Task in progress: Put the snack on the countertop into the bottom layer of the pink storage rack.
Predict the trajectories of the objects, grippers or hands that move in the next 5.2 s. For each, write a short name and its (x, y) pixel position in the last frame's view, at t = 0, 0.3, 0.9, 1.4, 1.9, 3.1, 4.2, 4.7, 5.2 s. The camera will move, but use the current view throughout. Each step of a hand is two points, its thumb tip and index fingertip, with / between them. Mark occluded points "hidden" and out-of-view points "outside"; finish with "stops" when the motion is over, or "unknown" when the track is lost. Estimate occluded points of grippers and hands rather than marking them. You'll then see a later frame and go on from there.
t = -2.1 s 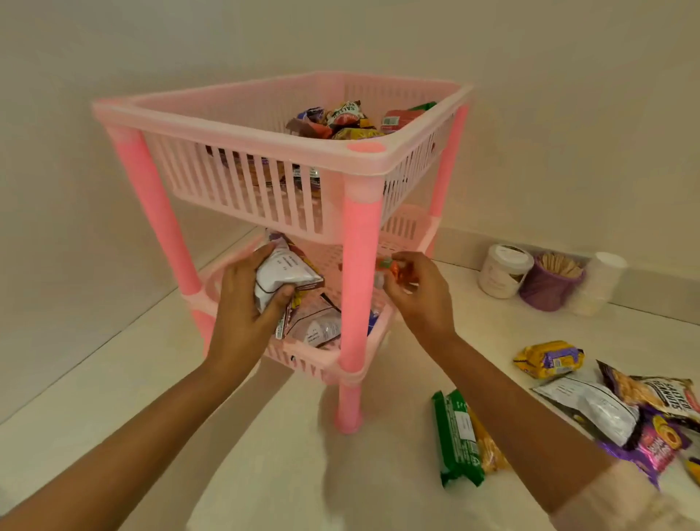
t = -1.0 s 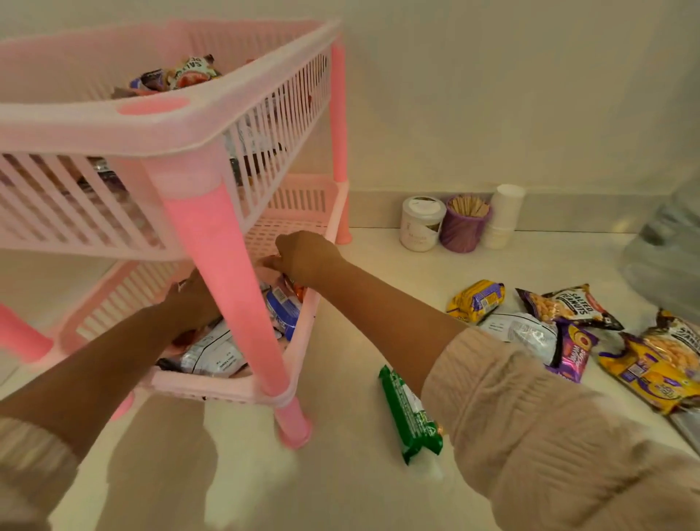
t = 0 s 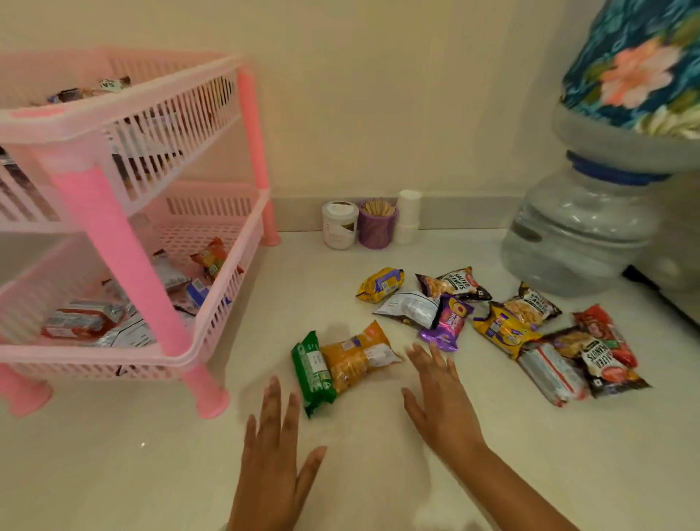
silver snack packet with black edges: (409, 309) (409, 309) (409, 309) (409, 309) (413, 303) (418, 305) (432, 320) (437, 304) (424, 315)
red biscuit packet: (605, 333) (605, 333) (605, 333) (606, 330) (606, 335) (606, 339) (614, 343) (611, 342) (573, 295)
left hand: (328, 435)/(303, 376) (422, 445)/(397, 386) (465, 378)/(428, 336) (433, 352)/(419, 311) (444, 333)/(417, 302) (420, 325)/(423, 281) (441, 340)/(418, 306) (446, 320)/(420, 299) (426, 337)/(397, 292)
right hand: (409, 387)/(413, 348) (509, 409)/(507, 374) (606, 381)/(614, 363) (625, 346)/(634, 343) (604, 351)/(622, 338) (611, 358)/(624, 341) (628, 360)/(637, 344) (633, 350)/(632, 342) (608, 295)/(600, 293)

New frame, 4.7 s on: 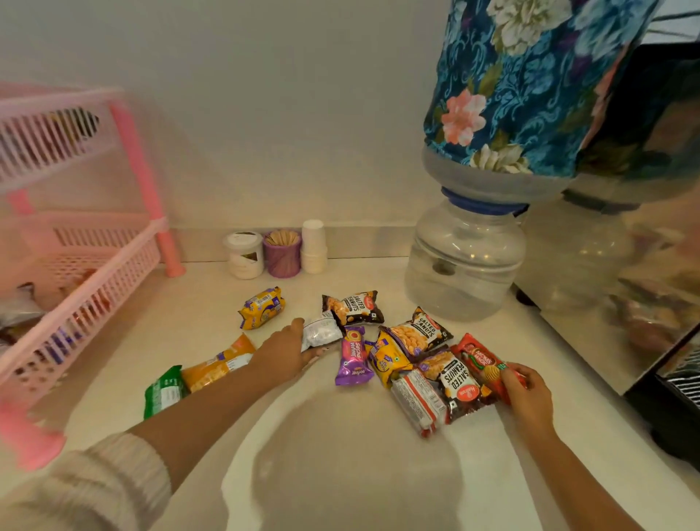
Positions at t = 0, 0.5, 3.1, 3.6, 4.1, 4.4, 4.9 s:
silver snack packet with black edges: (319, 332) (288, 343) hidden (55, 266) stops
red biscuit packet: (489, 366) (445, 319) (103, 256) (104, 260) stops
left hand: (324, 349)/(305, 327) (287, 366)/(265, 321) unknown
right hand: (503, 373)/(505, 365) (466, 318)/(465, 316) (87, 260)/(99, 248) unknown

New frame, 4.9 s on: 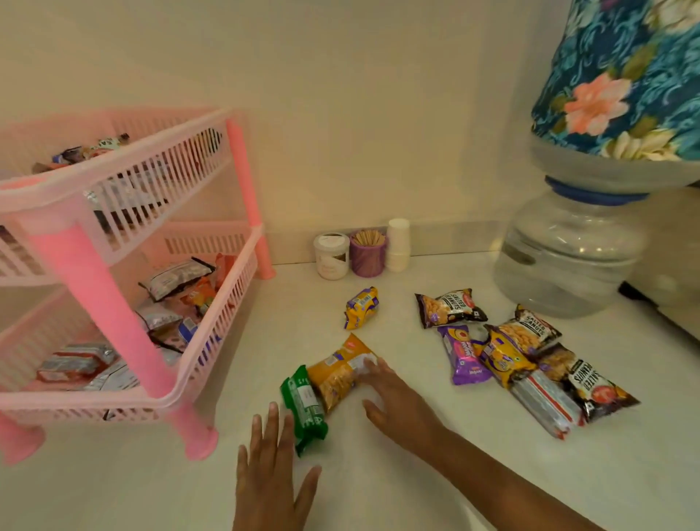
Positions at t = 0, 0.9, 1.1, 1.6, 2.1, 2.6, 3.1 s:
silver and red biscuit packet: (547, 402) (547, 402) (547, 402) (545, 399) (525, 407) (483, 418) (424, 447)
salted peanuts packet: (586, 382) (586, 382) (579, 379) (571, 380) (567, 390) (537, 386) (506, 359)
left hand: (327, 447)/(304, 395) (492, 456)/(478, 398) (564, 464)/(519, 391) (569, 436)/(515, 372) (545, 426)/(513, 374) (510, 443)/(478, 393) (437, 475)/(403, 416)
right hand: (364, 397)/(355, 367) (601, 405)/(607, 394) (579, 405)/(613, 378) (579, 411)/(591, 383) (575, 424)/(588, 400) (563, 421)/(572, 396) (519, 389)/(527, 363)

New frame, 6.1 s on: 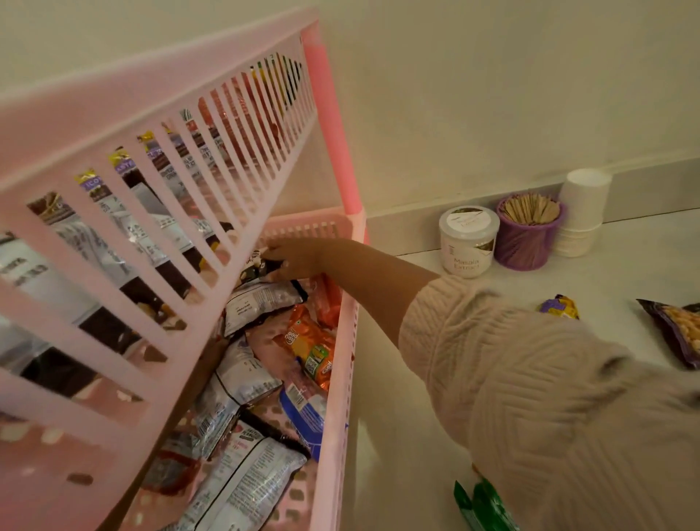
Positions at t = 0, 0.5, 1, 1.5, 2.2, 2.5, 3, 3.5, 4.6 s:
green biscuit packet: (485, 508) (485, 508) (485, 508) (485, 508) (485, 508) (566, 514) outside outside outside
right hand: (271, 275)/(268, 253) (283, 256)/(259, 243) (370, 297)/(343, 288) (577, 434)/(538, 404) outside outside outside outside unknown

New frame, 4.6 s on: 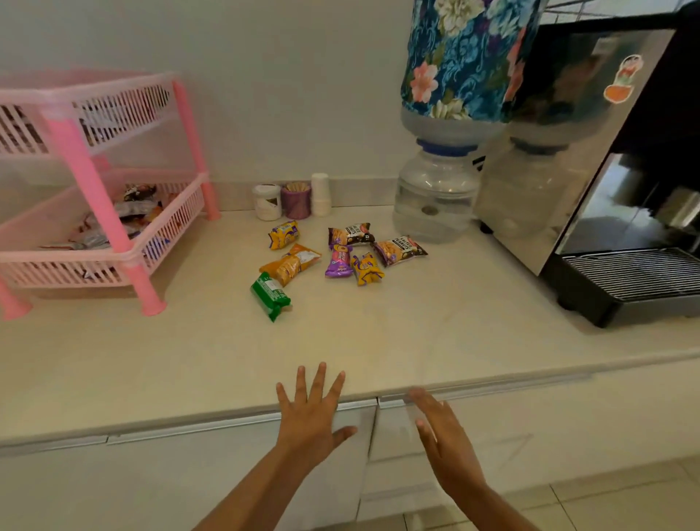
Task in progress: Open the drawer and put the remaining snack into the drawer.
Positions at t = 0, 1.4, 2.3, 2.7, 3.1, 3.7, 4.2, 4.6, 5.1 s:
green biscuit packet: (270, 296) (270, 296) (270, 296) (270, 296) (270, 296) (268, 293) (262, 293) (261, 289) (265, 320)
golden orange snack pouch: (290, 264) (290, 264) (290, 264) (290, 264) (290, 264) (290, 264) (290, 265) (296, 278) (316, 308)
white drawer: (481, 414) (581, 516) (569, 516) stops
left hand: (354, 423)/(337, 370) (357, 416)/(336, 367) (359, 414)/(335, 366) (308, 382)/(274, 356) (272, 353)/(233, 324) (281, 326)/(263, 279) (279, 309)/(265, 284) (269, 304)/(253, 279) (284, 332)/(255, 310)
right hand: (415, 419)/(408, 390) (505, 461)/(496, 477) (536, 528)/(529, 476) (413, 424)/(410, 387) (319, 353)/(328, 327) (283, 292)/(295, 264) (276, 282)/(286, 257) (289, 299)/(290, 274) (328, 328)/(330, 328)

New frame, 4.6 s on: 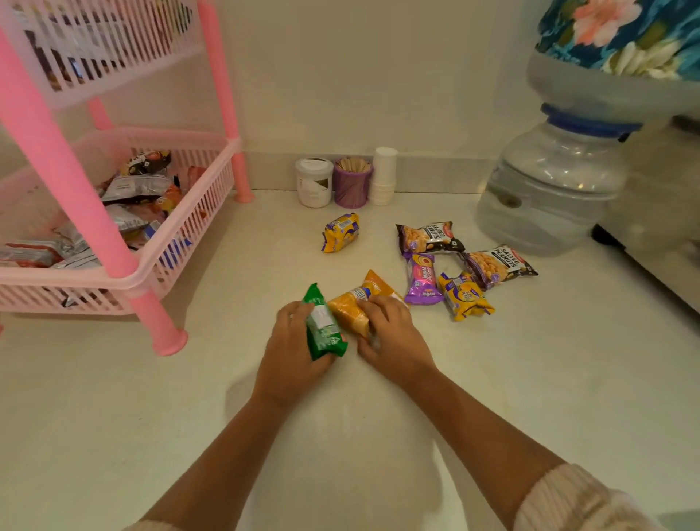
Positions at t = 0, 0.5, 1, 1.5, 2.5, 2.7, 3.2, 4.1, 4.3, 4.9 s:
green biscuit packet: (323, 324) (343, 394) outside outside outside outside outside stops
golden orange snack pouch: (364, 303) (408, 363) (595, 513) outside outside outside outside hidden hidden hidden
purple biscuit packet: (422, 278) (422, 278) (422, 278) (422, 278) (422, 278) (422, 278) (422, 278) (422, 278) (425, 277) (431, 292)
left hand: (334, 349)/(311, 307) (374, 417)/(326, 374) outside/(517, 524) outside outside outside (535, 459)/(493, 417) (443, 319)/(425, 276) (441, 302)/(437, 263) (451, 314)/(440, 286)
right hand: (359, 337)/(360, 300) (429, 401)/(429, 396) outside outside outside outside (601, 456)/(583, 428) (450, 324)/(478, 282) (448, 310)/(465, 273) (460, 320)/(469, 289)

